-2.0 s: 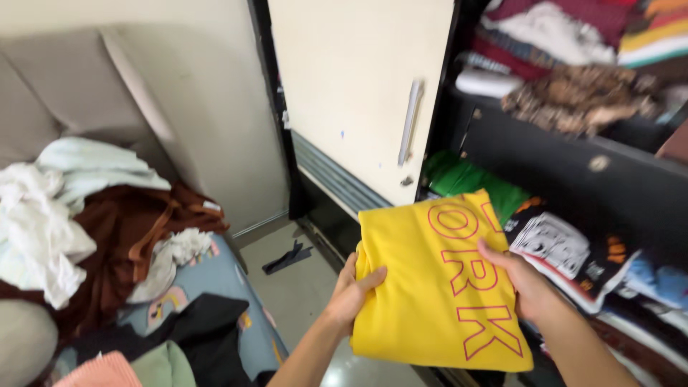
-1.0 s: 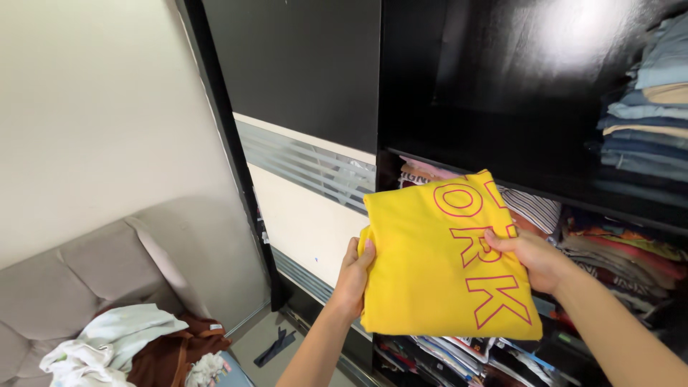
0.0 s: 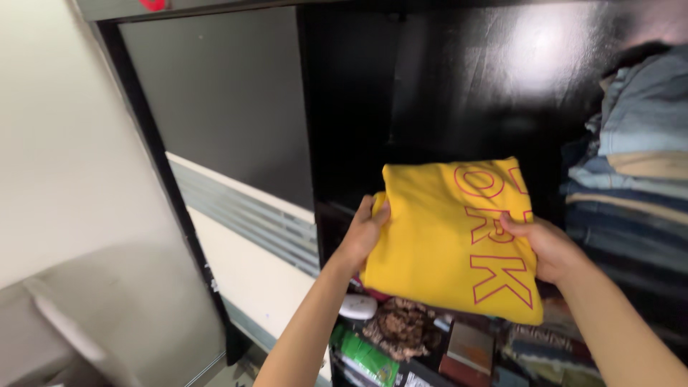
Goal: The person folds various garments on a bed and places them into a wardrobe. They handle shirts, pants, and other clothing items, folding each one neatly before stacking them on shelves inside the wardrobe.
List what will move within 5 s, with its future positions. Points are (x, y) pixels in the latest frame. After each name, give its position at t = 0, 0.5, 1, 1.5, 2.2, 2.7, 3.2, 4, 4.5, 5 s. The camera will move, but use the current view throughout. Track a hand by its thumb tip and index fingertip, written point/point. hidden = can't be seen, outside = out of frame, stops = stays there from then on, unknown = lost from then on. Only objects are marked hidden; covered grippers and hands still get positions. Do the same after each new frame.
yellow shirt with red lettering: (454, 236) (445, 189) (454, 192) (449, 195) (446, 195) (448, 190) (399, 167) (393, 158) (388, 160) (388, 160)
left hand: (385, 204)/(384, 198) (403, 209)/(396, 192) (410, 207)/(396, 192) (407, 205)/(400, 199) (398, 207)/(395, 204) (401, 203)/(395, 196) (401, 213)/(380, 190) (393, 206)/(374, 184) (339, 306)/(347, 291) outside
right hand: (503, 215)/(488, 220) (473, 215)/(486, 192) (490, 223)/(495, 201) (445, 181)/(445, 167) (428, 187)/(434, 185) (448, 211)/(464, 192) (388, 185)/(406, 170) (395, 198)/(402, 184) (417, 236)/(418, 216) (372, 323)/(365, 293)

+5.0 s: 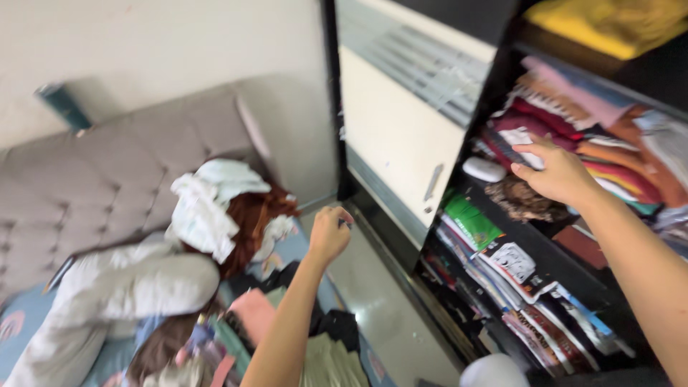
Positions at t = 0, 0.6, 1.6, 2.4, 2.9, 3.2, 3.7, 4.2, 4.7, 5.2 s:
olive green pleated skirt: (331, 363) (331, 363) (331, 363) (331, 363) (336, 368) (336, 366) (333, 369) (358, 371) (431, 337) (467, 293)
left hand: (340, 226)/(349, 222) (277, 312)/(279, 300) outside outside outside outside outside/(328, 383) outside/(334, 360) (394, 350)/(394, 304) (419, 298)/(426, 250)
right hand: (515, 169)/(515, 148) (403, 241)/(397, 225) (397, 366)/(389, 356) outside outside (383, 386)/(377, 380) (376, 375)/(372, 377) (394, 370)/(381, 334) (469, 337)/(449, 311) (498, 282)/(488, 264)

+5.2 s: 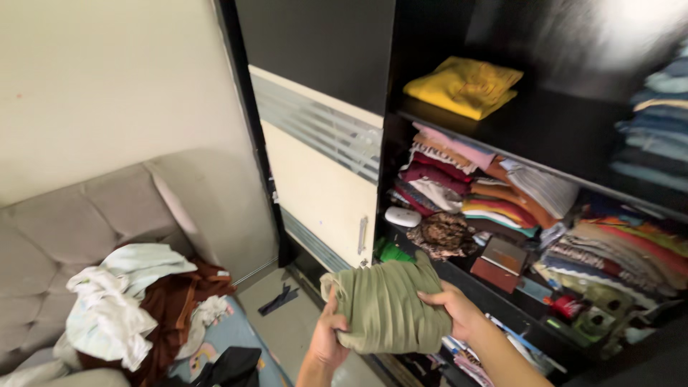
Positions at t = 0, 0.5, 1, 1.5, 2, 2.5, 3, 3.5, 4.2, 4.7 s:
yellow shirt with red lettering: (464, 87) (464, 87) (464, 87) (464, 87) (464, 87) (464, 87) (464, 87) (454, 92) (449, 109) (444, 94)
olive green pleated skirt: (387, 307) (407, 259) (455, 199) (530, 114) (522, 140) (530, 137) (525, 134) (535, 138) stops
left hand: (345, 328)/(349, 277) (359, 276)/(369, 224) (403, 218)/(410, 166) (478, 116)/(478, 94) (483, 148)/(479, 141) (484, 153)/(483, 148) (472, 141)/(473, 135) (414, 138)/(407, 119) (406, 121)/(398, 116) (408, 107)/(409, 100)
right hand: (420, 292)/(410, 278) (447, 252)/(439, 236) (492, 197)/(482, 180) (560, 124)/(566, 109) (539, 170)/(549, 149) (513, 161)/(524, 154) (512, 159)/(525, 150) (449, 144)/(452, 131) (483, 110)/(488, 114) (447, 93)/(452, 84)

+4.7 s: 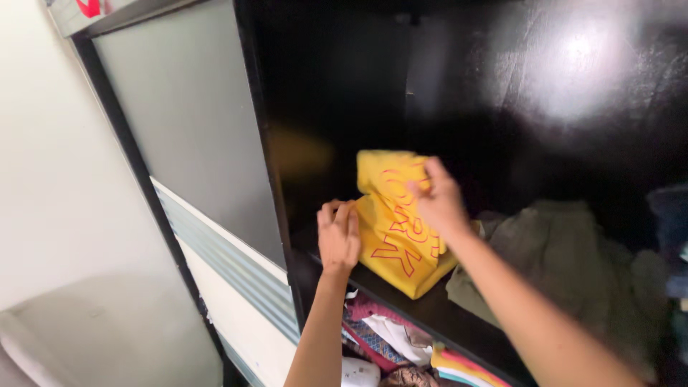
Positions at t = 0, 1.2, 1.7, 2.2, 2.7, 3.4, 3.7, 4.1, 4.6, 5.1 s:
yellow shirt with red lettering: (400, 224) (327, 331) (324, 279) (405, 247) (419, 225) (419, 211) (417, 208) (415, 207) (413, 215) (407, 217)
left hand: (355, 210)/(355, 199) (283, 368)/(293, 334) (298, 310)/(287, 292) (377, 271)/(337, 229) (403, 239)/(354, 220) (354, 212)/(345, 214) (345, 218)/(340, 209) (361, 216)/(349, 216) (390, 224)/(374, 203) (405, 245)/(374, 215)
right hand: (411, 186)/(417, 172) (283, 369)/(301, 287) (338, 213)/(331, 181) (387, 213)/(393, 189) (396, 221)/(402, 198) (379, 204)/(384, 190) (365, 212)/(373, 201) (371, 218)/(372, 204) (478, 268)/(492, 240) (469, 273)/(488, 248)

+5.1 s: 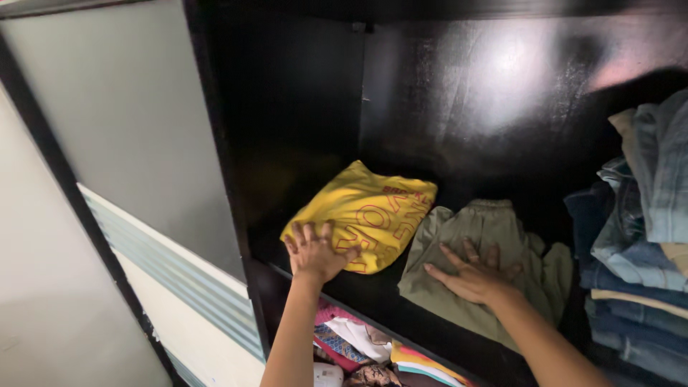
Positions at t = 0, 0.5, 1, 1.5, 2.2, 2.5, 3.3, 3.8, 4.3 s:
left hand: (361, 248)/(329, 218) (358, 243)/(334, 207) (355, 297)/(331, 257) outside outside unknown
right hand: (426, 270)/(443, 245) (423, 267)/(442, 241) (424, 260)/(443, 231) (402, 313)/(409, 268) outside outside outside outside outside

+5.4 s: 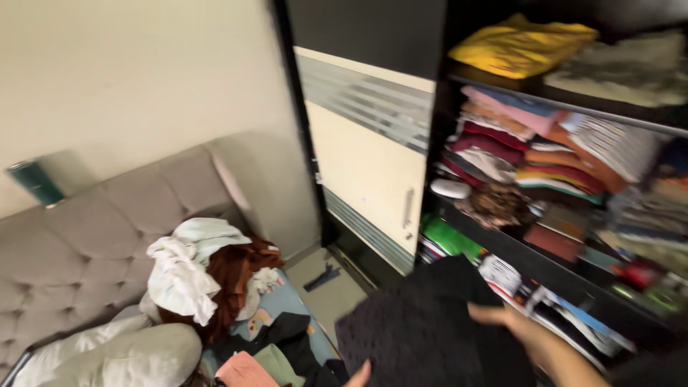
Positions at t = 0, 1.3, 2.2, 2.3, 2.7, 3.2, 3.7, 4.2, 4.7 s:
black eyelet garment: (435, 333) (424, 193) (537, 65) (543, 49) (511, 80) (510, 88) stops
left hand: (367, 340)/(387, 328) (393, 190)/(412, 184) (518, 47)/(524, 50) (523, 30)/(530, 37) (488, 67)/(449, 65) (515, 66)/(494, 48) (510, 84)/(496, 63) (506, 83)/(488, 67) (453, 97)/(443, 82)
right hand: (472, 312)/(466, 321) (534, 196)/(475, 200) (588, 52)/(585, 48) (586, 45)/(593, 41) (545, 90)/(542, 91) (551, 60)/(576, 49) (527, 41)/(531, 31) (494, 62)/(500, 57) (482, 73)/(497, 62)

